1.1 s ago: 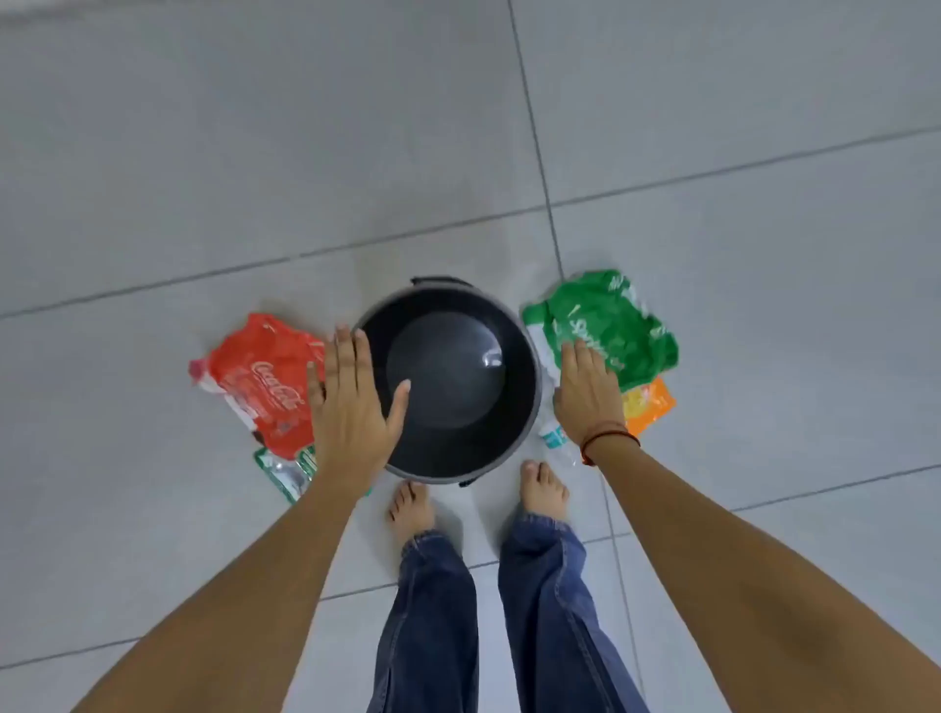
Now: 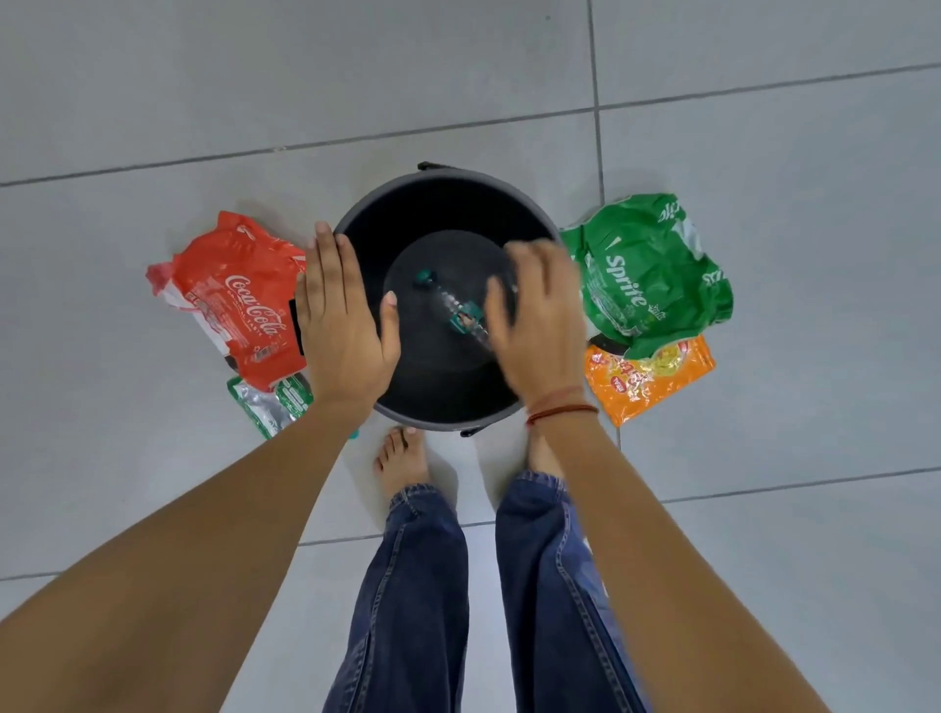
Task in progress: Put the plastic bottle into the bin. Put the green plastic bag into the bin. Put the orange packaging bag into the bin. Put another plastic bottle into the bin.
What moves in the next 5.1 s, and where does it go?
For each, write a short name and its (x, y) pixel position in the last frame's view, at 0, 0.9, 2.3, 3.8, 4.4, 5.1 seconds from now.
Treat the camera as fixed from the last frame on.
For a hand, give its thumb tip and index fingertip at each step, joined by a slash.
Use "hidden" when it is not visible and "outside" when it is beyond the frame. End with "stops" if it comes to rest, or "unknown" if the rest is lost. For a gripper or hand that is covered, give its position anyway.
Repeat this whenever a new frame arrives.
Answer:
green Sprite plastic bag: (644, 276) (717, 269) (445, 234) stops
orange snack packet: (648, 375) (648, 375) (652, 354) (436, 301) (447, 308) (447, 308)
clear plastic bottle with teal label: hidden hidden hidden hidden (357, 379) (361, 318)
left hand: (385, 288)/(336, 236) (382, 287)/(340, 237) (389, 289)/(334, 238) (318, 303)/(280, 263) (376, 401)/(334, 376) (380, 342)/(322, 327)
right hand: (501, 273)/(518, 241) (633, 296)/(639, 292) (594, 332)/(653, 360) (429, 324)/(429, 273) (495, 261)/(538, 193) (508, 251)/(553, 193)

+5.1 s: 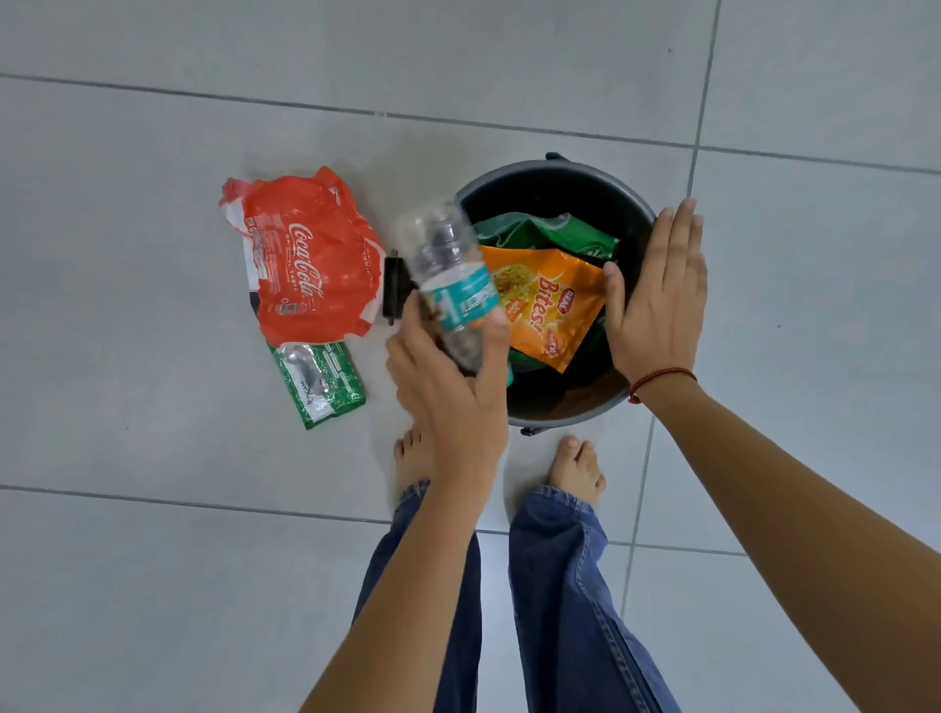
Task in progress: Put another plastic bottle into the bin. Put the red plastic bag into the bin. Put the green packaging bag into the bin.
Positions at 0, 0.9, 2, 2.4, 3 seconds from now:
clear plastic bottle with teal label: (457, 290) (537, 296) hidden hidden hidden
red Coca-Cola plastic bag: (306, 257) (296, 232) (514, 296) (524, 288) (524, 288)
small green and silver packet: (319, 381) (319, 381) (319, 381) (319, 381) (320, 360)
left hand: (495, 314)/(426, 288) (326, 304)/(321, 306) (580, 369)/(569, 312) (507, 331)/(522, 318) (358, 369)/(330, 347)

